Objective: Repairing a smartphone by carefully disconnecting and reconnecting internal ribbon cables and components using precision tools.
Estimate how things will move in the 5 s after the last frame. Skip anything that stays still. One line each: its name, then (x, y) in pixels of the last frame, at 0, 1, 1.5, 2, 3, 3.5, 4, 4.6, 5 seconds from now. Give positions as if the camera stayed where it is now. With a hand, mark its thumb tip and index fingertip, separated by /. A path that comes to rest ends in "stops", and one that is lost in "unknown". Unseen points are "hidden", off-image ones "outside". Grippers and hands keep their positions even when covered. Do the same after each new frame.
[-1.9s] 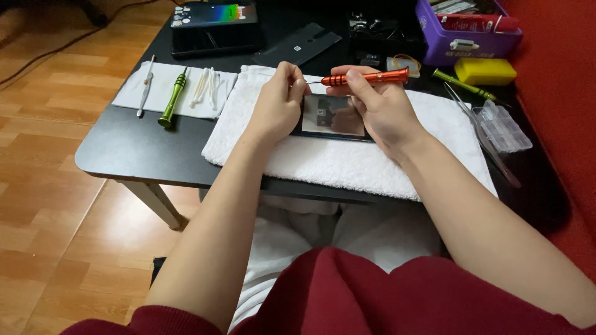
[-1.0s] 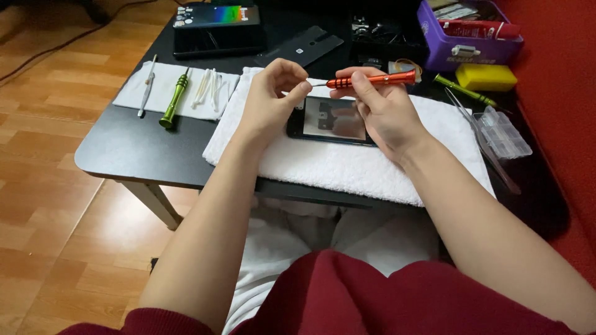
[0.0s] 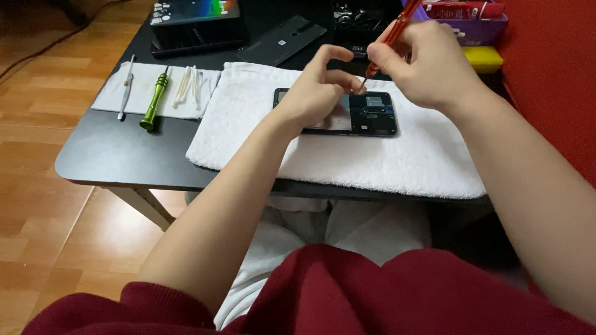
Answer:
red precision screwdriver: (390, 38) (377, 44) (371, 48) (369, 47) (370, 45) (375, 43) (378, 47) stops
left hand: (332, 96)/(351, 60) (324, 103)/(349, 75) (333, 102)/(349, 81) (348, 93)/(356, 68) (366, 85)/(353, 74) (361, 79)/(376, 79) (364, 73)/(372, 77) (374, 89)/(359, 78) (362, 76)/(370, 85)
right hand: (372, 46)/(376, 57) (358, 57)/(360, 66) (354, 62)/(357, 72) (344, 64)/(365, 79) (350, 50)/(373, 65) (363, 64)/(361, 69) (352, 60)/(366, 72) (353, 61)/(380, 73) (365, 58)/(362, 56)

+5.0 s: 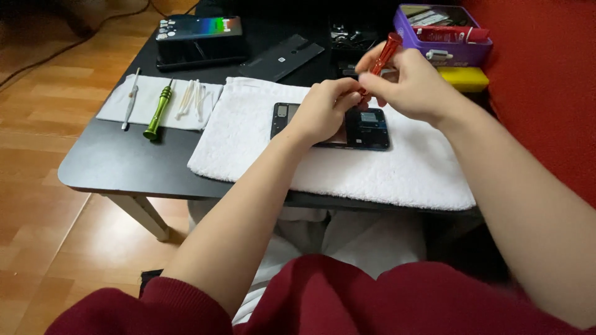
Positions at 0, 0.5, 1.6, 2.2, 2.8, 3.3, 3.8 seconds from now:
red precision screwdriver: (375, 71) (373, 71) (498, 120) (490, 123) (502, 121) (506, 118) (501, 117)
clear plastic screw box: (483, 132) (483, 132) (476, 126) (488, 121) (506, 117) (514, 114) (515, 115)
left hand: (358, 93)/(366, 102) (370, 104)/(354, 96) (358, 120)/(376, 106) (456, 129)/(463, 129) (465, 126)/(481, 125) (490, 110)/(476, 124) (491, 116)/(481, 124)
right hand: (362, 77)/(359, 75) (353, 76)/(378, 88) (476, 119)/(483, 107) (483, 116)/(484, 109) (505, 113)/(505, 103) (508, 114)/(510, 100) (505, 113)/(505, 101)

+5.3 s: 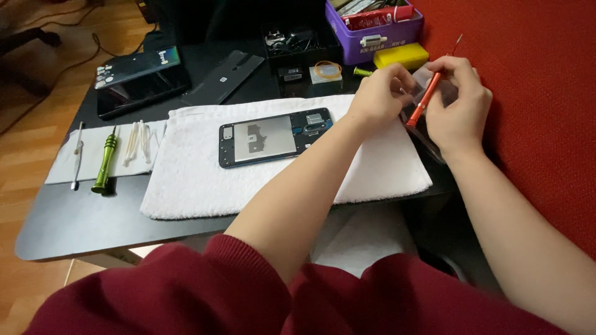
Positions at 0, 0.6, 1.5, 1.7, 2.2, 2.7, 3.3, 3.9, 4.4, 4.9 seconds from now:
red precision screwdriver: (431, 88) (431, 88) (428, 91) (425, 92) (416, 94) (409, 98) (426, 88) (420, 89) (363, 27) (261, 83)
clear plastic screw box: (431, 88) (432, 87) (430, 90) (426, 91) (422, 97) (411, 99) (418, 93) (406, 99) (369, 125) (369, 125)
left hand: (408, 100)/(410, 90) (404, 97)/(416, 100) (401, 108)/(410, 103) (401, 102)/(410, 100) (391, 103)/(417, 90) (392, 110)/(404, 111) (329, 93)/(330, 91) (234, 108)/(224, 103) (217, 115)/(207, 110) (225, 123)/(217, 118)
right hand: (436, 83)/(430, 69) (431, 77)/(429, 70) (435, 87)/(427, 73) (432, 87)/(425, 74) (427, 96)/(414, 78) (415, 95)/(407, 83) (441, 86)/(428, 70) (427, 95)/(417, 81) (331, 29)/(327, 85) (236, 90)/(243, 93)

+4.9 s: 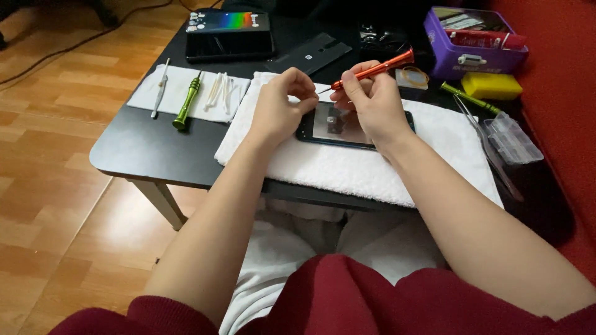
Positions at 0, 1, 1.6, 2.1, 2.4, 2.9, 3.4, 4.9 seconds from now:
red precision screwdriver: (369, 73) (363, 74) (337, 55) (326, 62) (324, 64) (326, 60) (324, 56) (326, 62)
left hand: (315, 101)/(311, 94) (314, 106)/(314, 91) (304, 95)/(313, 94) (293, 79)/(309, 88) (295, 78)/(310, 90) (321, 108)/(322, 89) (320, 94)/(318, 96) (323, 93)/(314, 91)
right hand: (343, 73)/(346, 77) (333, 77)/(337, 81) (317, 74)/(329, 76) (307, 85)/(322, 86) (308, 87)/(322, 87) (304, 81)/(324, 90) (324, 54)/(314, 41) (309, 75)/(321, 76)

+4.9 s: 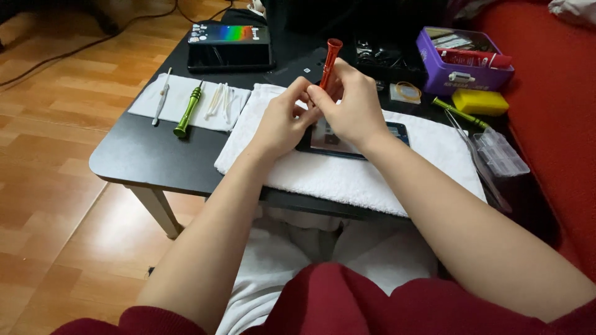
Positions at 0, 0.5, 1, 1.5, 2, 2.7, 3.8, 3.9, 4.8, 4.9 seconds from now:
left hand: (323, 105)/(314, 103) (315, 104)/(323, 101) (325, 112)/(323, 104) (315, 103)/(324, 111) (321, 108)/(318, 108) (309, 91)/(321, 91) (324, 110)/(318, 104) (319, 106)/(319, 103) (317, 104)/(324, 113) (317, 102)/(322, 115)
right hand: (310, 88)/(321, 89) (317, 91)/(316, 83) (316, 92)/(321, 93) (326, 81)/(319, 74) (312, 81)/(327, 84) (311, 84)/(326, 86) (319, 85)/(336, 98) (313, 82)/(332, 99) (310, 84)/(331, 95) (314, 81)/(313, 75)

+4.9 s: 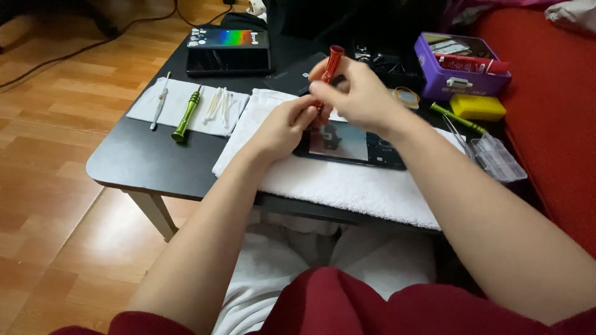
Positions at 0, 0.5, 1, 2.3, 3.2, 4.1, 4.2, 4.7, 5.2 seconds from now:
red precision screwdriver: (326, 82) (326, 84) (327, 88) (320, 82) (467, 125) (459, 125) (467, 125) (453, 135) (431, 154)
left hand: (315, 107)/(321, 121) (325, 111)/(322, 104) (313, 107)/(317, 120) (319, 113)/(312, 110) (338, 146)/(334, 116) (341, 158)/(335, 116) (340, 157)/(338, 114) (398, 152)/(384, 117) (396, 152)/(381, 118)
right hand: (312, 87)/(312, 81) (301, 83)/(327, 94) (318, 93)/(315, 100) (311, 82)/(324, 105) (465, 112)/(457, 129) (450, 115)/(445, 125) (459, 115)/(453, 122) (434, 123)/(427, 116) (454, 180)/(420, 158)

